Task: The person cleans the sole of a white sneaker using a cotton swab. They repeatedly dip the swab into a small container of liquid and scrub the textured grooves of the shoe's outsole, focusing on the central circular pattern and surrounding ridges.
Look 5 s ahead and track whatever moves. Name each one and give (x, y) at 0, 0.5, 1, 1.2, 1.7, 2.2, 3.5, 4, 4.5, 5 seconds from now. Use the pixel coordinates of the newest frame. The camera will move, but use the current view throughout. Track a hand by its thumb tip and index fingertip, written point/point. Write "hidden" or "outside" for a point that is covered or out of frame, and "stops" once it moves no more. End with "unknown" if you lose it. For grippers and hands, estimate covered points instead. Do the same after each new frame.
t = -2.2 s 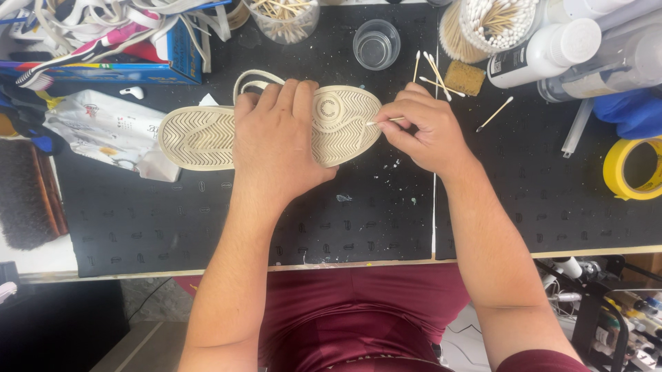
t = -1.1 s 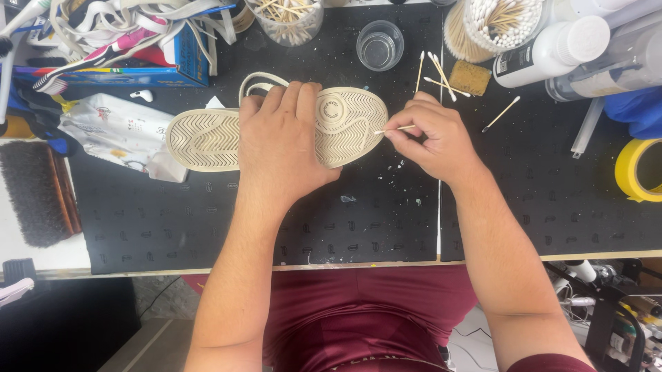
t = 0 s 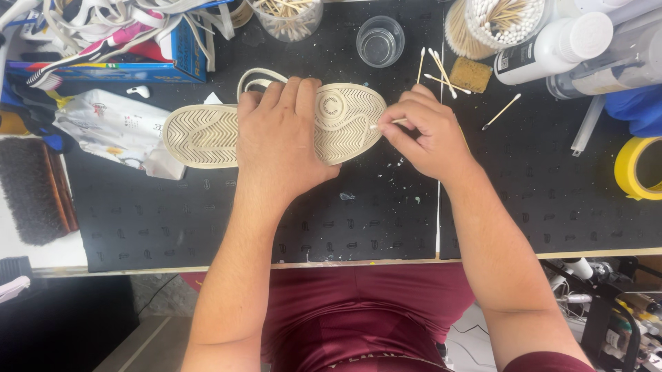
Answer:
wooden cotton swab: (395, 122) (394, 124) (394, 123) (391, 120) (389, 123) (397, 91) (393, 127) (391, 128) (393, 125) (391, 122)
right hand: (382, 127)/(385, 122) (381, 132)/(384, 126) (380, 129)/(383, 123) (379, 127)/(380, 121) (377, 129)/(378, 124) (389, 93)/(389, 90) (380, 134)/(382, 130) (381, 134)/(383, 130) (381, 132)/(383, 127) (379, 129)/(380, 124)

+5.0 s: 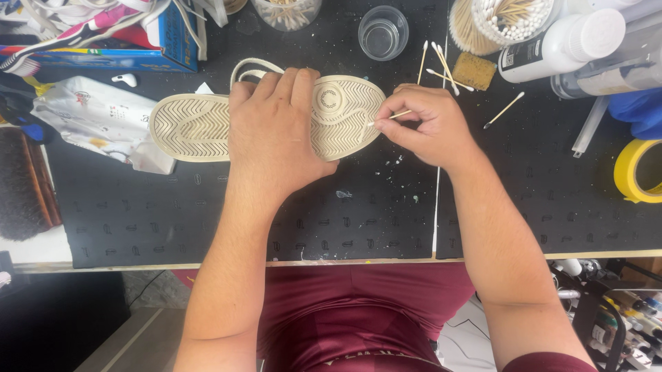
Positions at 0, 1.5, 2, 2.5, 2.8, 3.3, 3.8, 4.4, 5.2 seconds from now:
wooden cotton swab: (392, 117) (393, 32) (407, 118) (401, 119) (400, 123) (397, 126) (398, 124) (392, 134) (392, 131)
left hand: (329, 159)/(312, 77) (330, 162)/(311, 78) (327, 162)/(324, 63) (336, 158)/(321, 56) stops
right hand: (380, 124)/(381, 119) (391, 30)/(400, 35) (396, 113)/(395, 111) (392, 117)/(392, 114) (388, 121)/(391, 119) (384, 124)/(388, 122) (386, 122)/(386, 120) (380, 131)/(383, 131) (377, 127)/(381, 129)

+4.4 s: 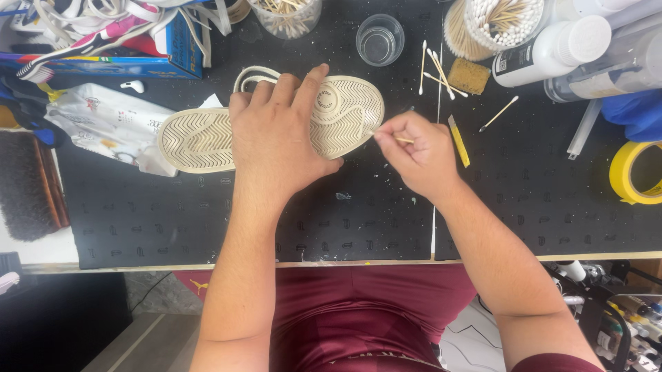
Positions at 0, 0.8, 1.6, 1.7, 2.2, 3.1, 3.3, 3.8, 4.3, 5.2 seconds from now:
white sneaker: (272, 127) (271, 127) (271, 127) (271, 126) (272, 127) (270, 125) (271, 125) (271, 126) (270, 125) (266, 146)
left hand: (335, 164)/(321, 65) (332, 164)/(320, 63) (332, 165)/(319, 66) (331, 164)/(319, 64) (331, 163)/(319, 64) (332, 163)/(320, 66) (332, 164)/(320, 66) (332, 165)/(318, 66) (333, 160)/(318, 61) (320, 173)/(323, 94)
right hand: (381, 135)/(384, 135) (378, 131)/(382, 133) (379, 130)/(383, 131) (377, 133)/(383, 134) (373, 136)/(377, 137) (369, 139)/(375, 138) (375, 137)/(379, 137) (369, 144)/(372, 142) (367, 142)/(372, 139) (372, 131)/(377, 128)

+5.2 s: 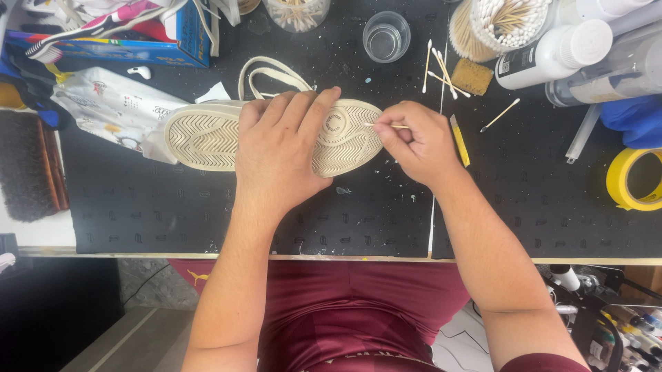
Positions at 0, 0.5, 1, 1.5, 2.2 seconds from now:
white sneaker: (274, 136) (276, 137) (309, 154) (281, 159) (345, 147)
wooden cotton swab: (390, 126) (394, 123) (455, 105) (434, 120) (554, 148)
left hand: (326, 166)/(334, 86) (325, 169)/(335, 90) (361, 187)/(340, 108) (342, 190)/(314, 93) (413, 197)/(341, 49)
right hand: (379, 127)/(384, 124) (380, 122)/(383, 121) (452, 102)/(454, 105) (425, 117)/(431, 117) (461, 214)/(476, 135)

